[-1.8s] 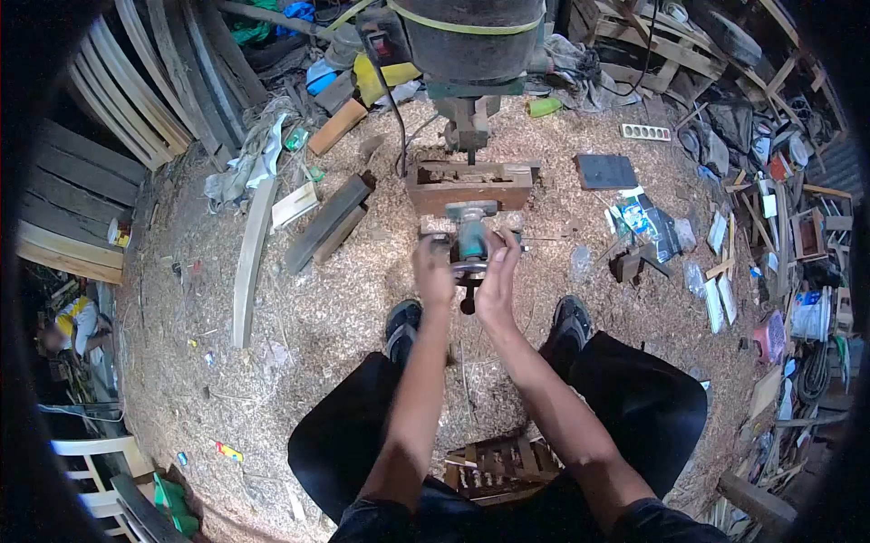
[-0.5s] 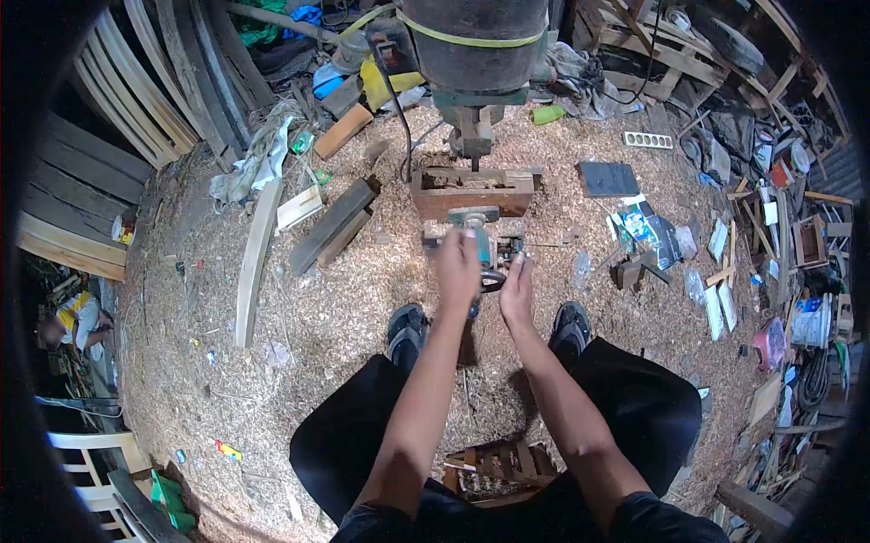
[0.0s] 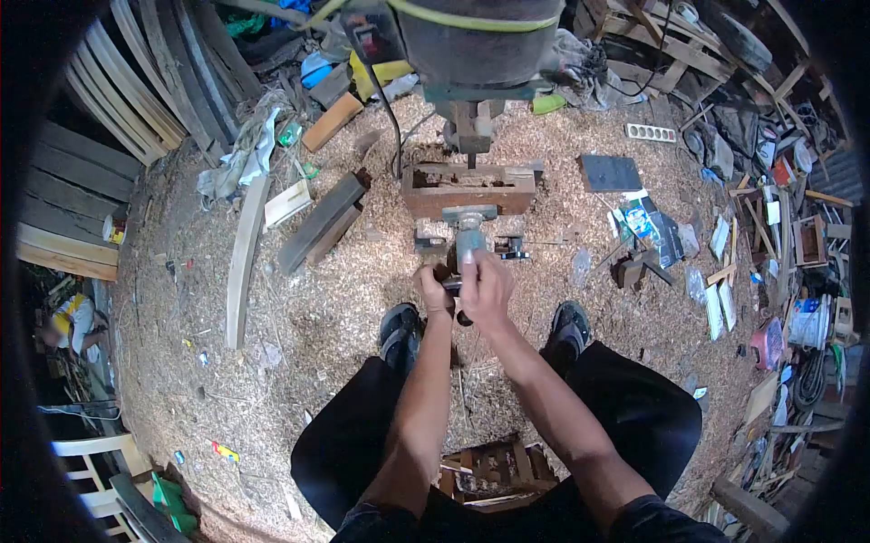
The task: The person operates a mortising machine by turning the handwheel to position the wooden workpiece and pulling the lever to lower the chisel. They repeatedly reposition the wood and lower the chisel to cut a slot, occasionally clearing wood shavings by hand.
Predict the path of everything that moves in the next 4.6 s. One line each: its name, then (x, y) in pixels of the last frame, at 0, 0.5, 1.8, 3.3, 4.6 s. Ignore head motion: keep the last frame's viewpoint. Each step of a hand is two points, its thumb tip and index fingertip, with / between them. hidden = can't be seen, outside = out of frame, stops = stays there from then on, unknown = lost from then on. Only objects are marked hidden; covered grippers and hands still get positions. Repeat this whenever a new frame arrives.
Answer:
metal handwheel with black knob: (455, 285) (474, 281) stops
left hand: (427, 262)/(441, 271) (447, 251)/(457, 271) (433, 252)/(442, 279) stops
right hand: (471, 255)/(472, 267) (492, 262)/(484, 272) (562, 282)/(554, 278) (509, 256)/(533, 250) (508, 252)/(523, 251)

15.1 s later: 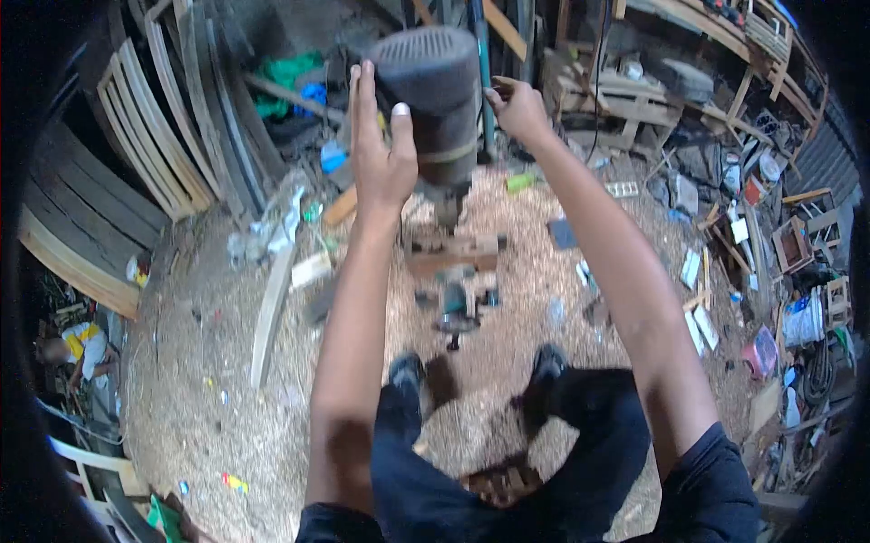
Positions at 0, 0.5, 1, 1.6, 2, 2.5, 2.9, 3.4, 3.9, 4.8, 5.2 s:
left hand: (398, 104)/(371, 67) (428, 310)/(425, 307) (439, 296)/(447, 312) (431, 308)/(434, 321) (439, 298)/(442, 312) (440, 304)/(447, 319) (431, 307)/(435, 322) (445, 295)/(449, 314) (434, 297)/(446, 315) (449, 311)/(447, 312) (449, 310)/(451, 313)
right hand: (486, 93)/(497, 85) (475, 321)/(487, 316) (475, 312)/(468, 313) (466, 304)/(467, 318) (489, 304)/(468, 311) (476, 308)/(467, 323) (461, 302)/(468, 316) (486, 305)/(470, 309) (454, 332)/(474, 326) (466, 337)/(477, 315) (467, 338)/(464, 331)

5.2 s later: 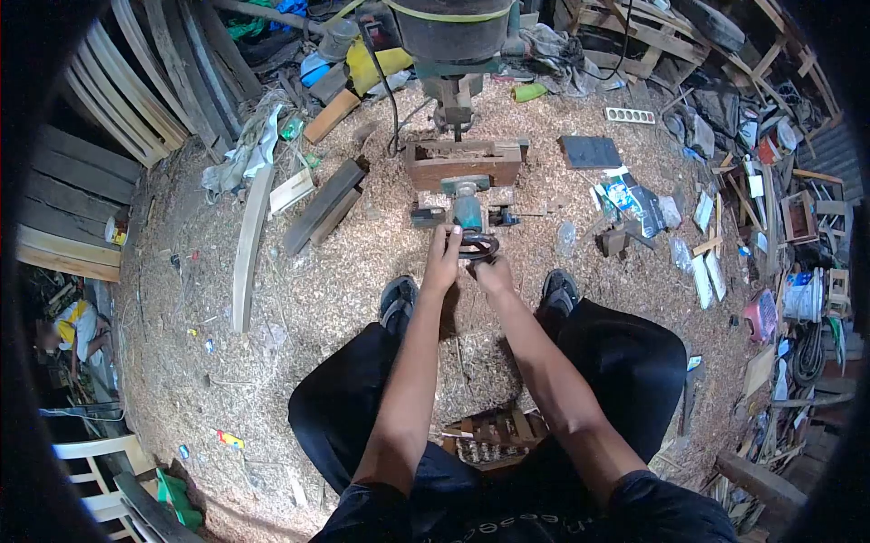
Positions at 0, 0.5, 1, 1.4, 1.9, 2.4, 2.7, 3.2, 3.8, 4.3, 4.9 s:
long teal lever with black grip: outside outside outside outside outside outside outside outside outside outside (575, 81)
left hand: (455, 228)/(457, 233) (443, 229)/(455, 230) (428, 257)/(429, 244) (414, 228)/(406, 206) (369, 47)/(346, 25) (354, 44)/(339, 21) outside unknown
right hand: (474, 263)/(470, 254) (454, 253)/(451, 246) (479, 257)/(483, 256) (497, 216)/(521, 179) (497, 40)/(529, 6) (504, 14)/outside outside unknown

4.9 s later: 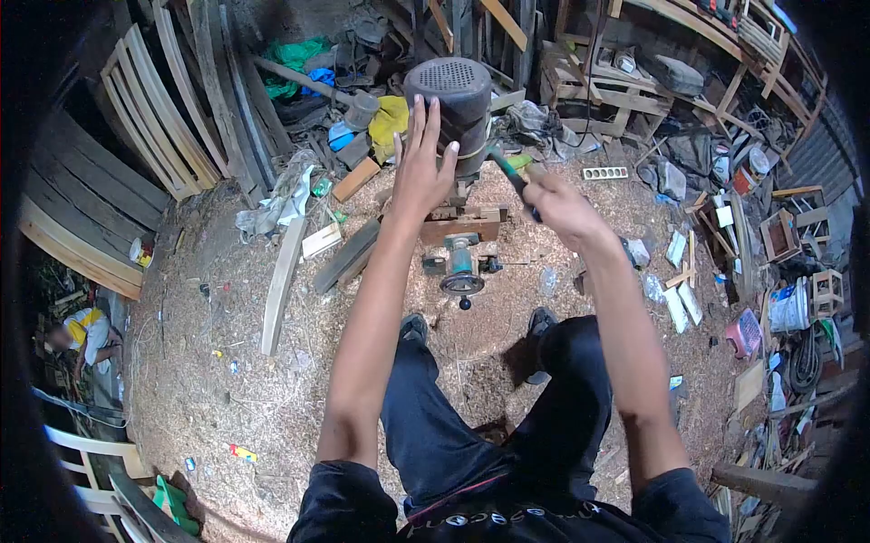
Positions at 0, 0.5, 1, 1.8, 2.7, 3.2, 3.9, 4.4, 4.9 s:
long teal lever with black grip: (511, 176) (505, 214) (503, 232) (504, 217) (508, 101) (508, 103) (503, 115) stops
left hand: (453, 146)/(432, 101) (432, 258)/(427, 240) (460, 280)/(455, 266) (434, 248)/(435, 238) (475, 308)/(446, 267) (467, 302)/(445, 271) (466, 305)/(444, 274) stops
right hand: (524, 186)/(520, 171) (507, 274)/(518, 268) (500, 288)/(512, 276) (506, 264)/(517, 254) (512, 23)/(517, 49) (509, 21)/(514, 48) (497, 197)/(515, 183) (482, 306)/(487, 277) (477, 312)/(482, 275)

